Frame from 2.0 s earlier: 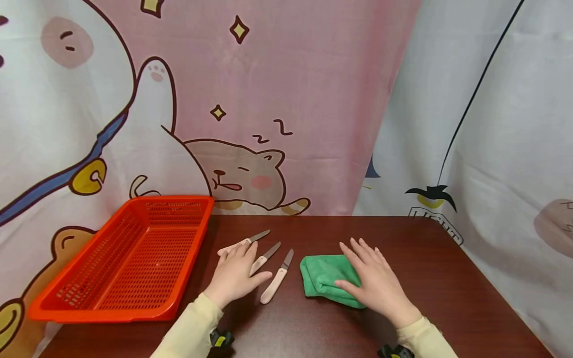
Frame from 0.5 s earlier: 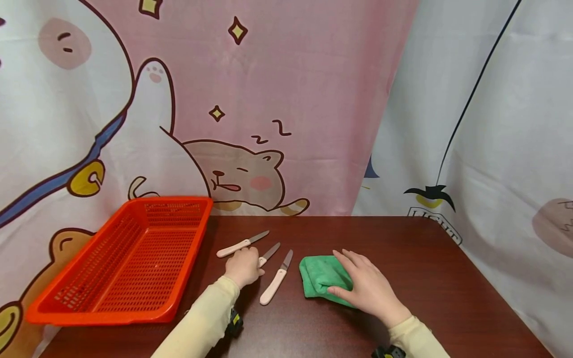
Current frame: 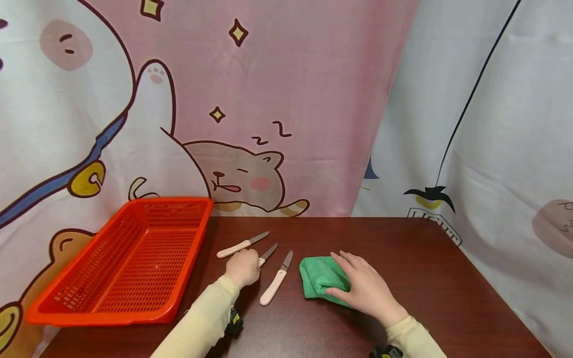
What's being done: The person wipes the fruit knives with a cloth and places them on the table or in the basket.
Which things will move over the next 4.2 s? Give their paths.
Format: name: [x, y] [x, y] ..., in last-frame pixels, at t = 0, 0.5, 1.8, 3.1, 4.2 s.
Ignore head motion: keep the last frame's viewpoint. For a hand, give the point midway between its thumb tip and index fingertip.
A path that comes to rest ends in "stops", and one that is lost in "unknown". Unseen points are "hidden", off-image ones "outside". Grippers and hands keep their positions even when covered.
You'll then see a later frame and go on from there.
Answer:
fruit knife with pale handle: [262, 261] [262, 260] [268, 250] [272, 251] [275, 251]
green cloth: [327, 277] [327, 277] [323, 277] [322, 278] [303, 253]
left hand: [262, 268] [264, 268] [271, 260] [277, 262] [285, 256]
right hand: [335, 273] [332, 275] [326, 280] [329, 278] [315, 254]

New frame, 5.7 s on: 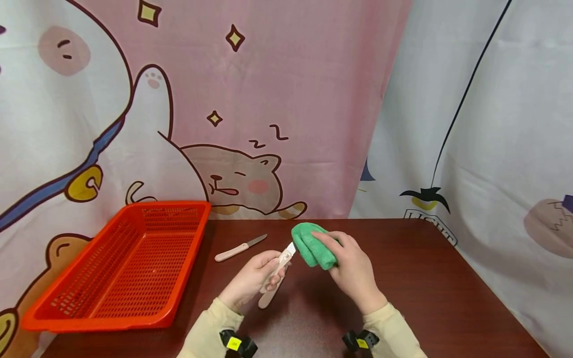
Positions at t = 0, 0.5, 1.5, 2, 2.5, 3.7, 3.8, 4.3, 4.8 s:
fruit knife with pale handle: [285, 258] [284, 257] [279, 252] [276, 265] [278, 267] [285, 257] [285, 257] [281, 254] [279, 252]
green cloth: [314, 246] [328, 238] [311, 250] [300, 258] [301, 258] [325, 241] [326, 241] [334, 235] [324, 241]
right hand: [329, 248] [342, 240] [326, 250] [313, 256] [314, 256] [340, 244] [340, 243] [349, 237] [342, 243]

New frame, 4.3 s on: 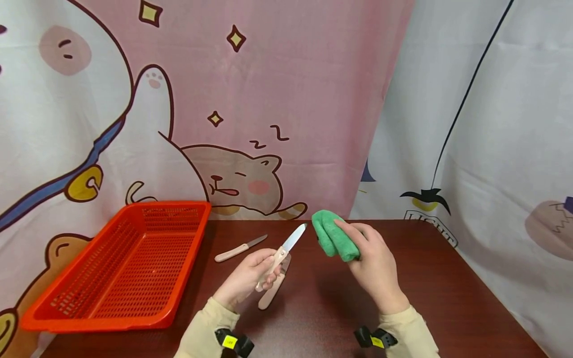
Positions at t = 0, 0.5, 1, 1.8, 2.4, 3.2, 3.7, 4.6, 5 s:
fruit knife with pale handle: [281, 255] [279, 253] [280, 257] [282, 261] [287, 259] [282, 256] [276, 251] [273, 242] [276, 242]
green cloth: [335, 236] [325, 242] [306, 256] [307, 256] [321, 245] [336, 236] [338, 234] [337, 236] [319, 247]
left hand: [287, 262] [285, 260] [287, 260] [290, 265] [293, 268] [288, 265] [283, 261] [271, 246] [272, 246]
right hand: [350, 238] [342, 244] [322, 255] [319, 256] [337, 247] [351, 239] [354, 237] [352, 238] [334, 248]

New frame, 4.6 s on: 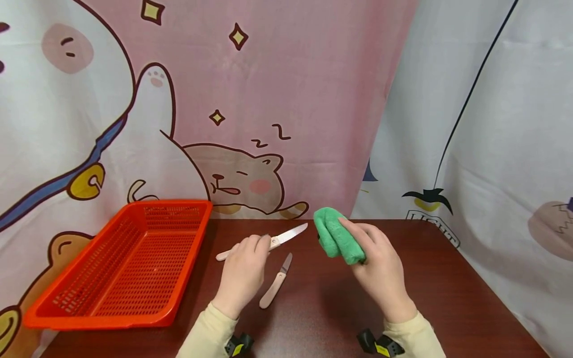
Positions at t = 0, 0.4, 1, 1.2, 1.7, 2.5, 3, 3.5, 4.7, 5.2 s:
green cloth: [338, 236] [320, 247] [305, 258] [306, 258] [317, 248] [340, 235] [335, 237] [316, 251] [310, 254] [327, 242]
left hand: [272, 246] [274, 245] [284, 255] [285, 254] [281, 251] stops
right hand: [354, 237] [336, 248] [315, 258] [316, 258] [330, 251] [356, 238] [352, 240] [331, 252] [323, 256] [342, 245]

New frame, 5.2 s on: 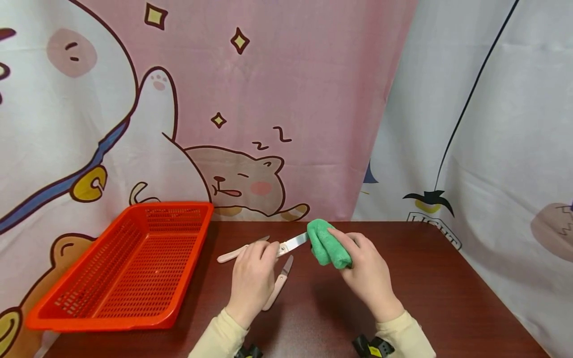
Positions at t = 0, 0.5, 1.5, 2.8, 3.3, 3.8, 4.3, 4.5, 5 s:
fruit knife with pale handle: [284, 248] [283, 248] [283, 248] [282, 250] [284, 249] [284, 248] [281, 246] [280, 246] [273, 239]
green cloth: [328, 244] [336, 239] [316, 252] [306, 261] [315, 252] [325, 245] [338, 239] stops
right hand: [342, 247] [353, 242] [332, 253] [317, 262] [330, 254] [341, 248] [353, 243] stops

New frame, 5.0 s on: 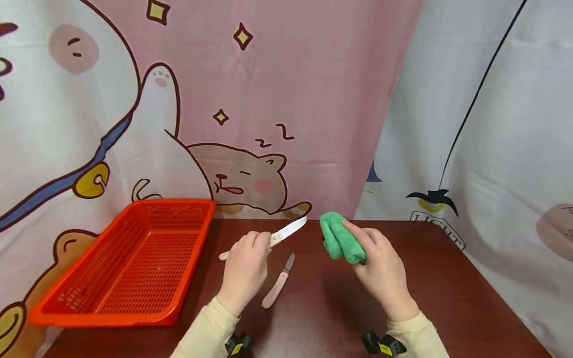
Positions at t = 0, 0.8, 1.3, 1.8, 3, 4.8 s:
fruit knife with pale handle: [275, 238] [246, 210] [210, 200] [177, 203] hidden hidden
left hand: [273, 245] [246, 219] [211, 208] [182, 209] unknown

